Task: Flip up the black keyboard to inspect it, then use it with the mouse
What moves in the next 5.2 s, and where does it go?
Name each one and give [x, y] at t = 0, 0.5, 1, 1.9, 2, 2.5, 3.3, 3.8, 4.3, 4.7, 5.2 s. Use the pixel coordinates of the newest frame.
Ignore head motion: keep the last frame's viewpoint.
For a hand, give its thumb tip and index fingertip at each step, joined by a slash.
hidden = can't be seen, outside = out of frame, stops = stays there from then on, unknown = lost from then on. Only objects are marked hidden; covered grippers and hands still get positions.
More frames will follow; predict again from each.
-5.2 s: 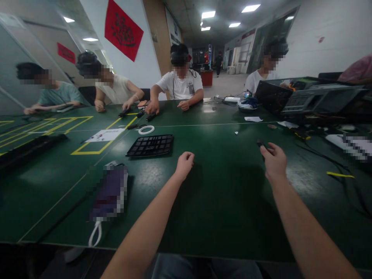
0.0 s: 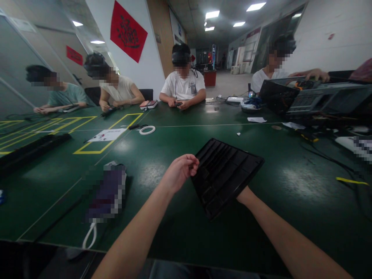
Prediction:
black keyboard-like grid panel: hidden [223, 173] [211, 165] [165, 153] [166, 154] [166, 154] [166, 154] [166, 154] [169, 154] [171, 152] [191, 157]
small black mouse-like device: hidden hidden hidden [217, 171] [221, 167] [278, 145] [303, 163] [301, 163] [300, 162] [300, 161] [218, 162]
left hand: [195, 162]/[195, 163] [208, 176]/[206, 166] [197, 167]/[193, 161] [185, 155]/[184, 156] [197, 163]/[196, 165] [205, 171]/[206, 171] [205, 170]/[200, 170] [207, 171]/[199, 179] [161, 144]/[157, 149] [169, 155]/[163, 157] unknown

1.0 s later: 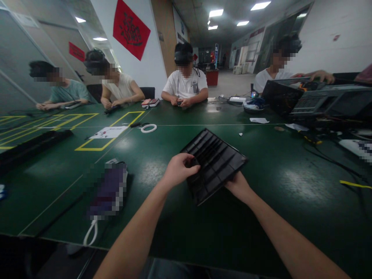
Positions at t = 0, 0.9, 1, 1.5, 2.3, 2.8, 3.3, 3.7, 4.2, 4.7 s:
black keyboard-like grid panel: [213, 164] [167, 151] [168, 153] [168, 153] [168, 153] [168, 153] [171, 153] [172, 151] [193, 156] [224, 164]
small black mouse-like device: hidden [219, 170] [223, 167] [281, 146] [306, 165] [304, 165] [303, 164] [303, 163] [220, 162] hidden
left hand: [199, 167]/[195, 160] [186, 155]/[186, 155] [198, 162]/[198, 164] [207, 171]/[207, 171] [206, 170]/[201, 170] [209, 171]/[201, 178] [162, 142]/[159, 148] [170, 154]/[164, 156] unknown
right hand: [215, 179]/[214, 171] [219, 175]/[217, 166] [222, 171]/[221, 162] [276, 149]/[279, 141] [303, 162]/[319, 159] [298, 163]/[315, 160] [298, 163]/[315, 161] [298, 164]/[307, 160] [216, 168]/[214, 156] [217, 169]/[215, 161]

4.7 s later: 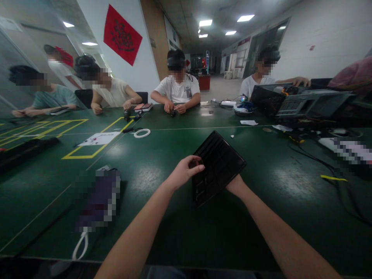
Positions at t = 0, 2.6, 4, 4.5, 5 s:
black keyboard-like grid panel: [217, 166] [212, 172] hidden [211, 174] [210, 173]
left hand: [201, 166]/[199, 160] [194, 173]/[197, 171] [136, 153]/[136, 154] [136, 154]/[135, 153] [172, 150]/[167, 144]

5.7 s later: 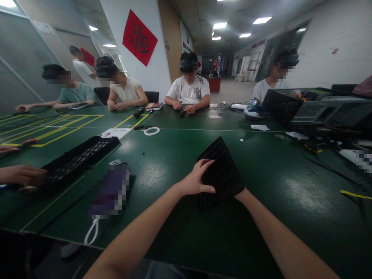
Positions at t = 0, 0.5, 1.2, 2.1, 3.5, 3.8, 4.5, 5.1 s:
black keyboard-like grid panel: [219, 174] [211, 164] [168, 154] [156, 142] [154, 145] [154, 145] [157, 144] [158, 144]
small black mouse-like device: hidden hidden [218, 174] [217, 172] [302, 168] [238, 160] [220, 169] [220, 168]
left hand: [215, 195]/[214, 161] [205, 184]/[202, 153] [173, 164]/[166, 150] [168, 143]/[158, 138] [192, 164]/[190, 159] [153, 154]/[153, 152] [142, 145]/[142, 146] [150, 143]/[150, 144]

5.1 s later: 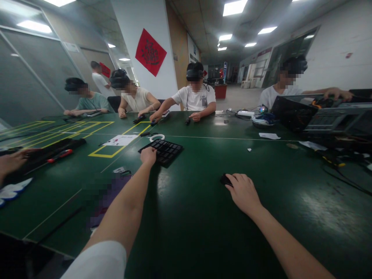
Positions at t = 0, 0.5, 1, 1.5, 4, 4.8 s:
black keyboard-like grid panel: [163, 152] [161, 151] [161, 151] [192, 144] [239, 192] [235, 191]
left hand: [155, 151]/[155, 151] [158, 152]/[157, 154] [161, 153]/[157, 152] [191, 152]/[190, 154] [214, 186]/[217, 186] [205, 176]/[206, 177]

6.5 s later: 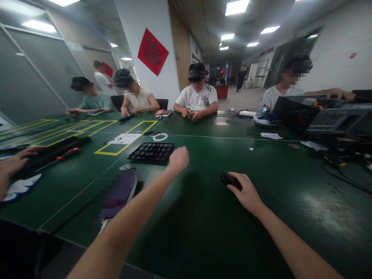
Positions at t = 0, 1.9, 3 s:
small black mouse-like device: [231, 181] [313, 179] [246, 172]
left hand: [184, 152]/[183, 153] [184, 175]/[180, 179] [148, 148]/[147, 147]
right hand: [231, 185]/[228, 174] [307, 179]/[313, 176] [245, 174]/[247, 168]

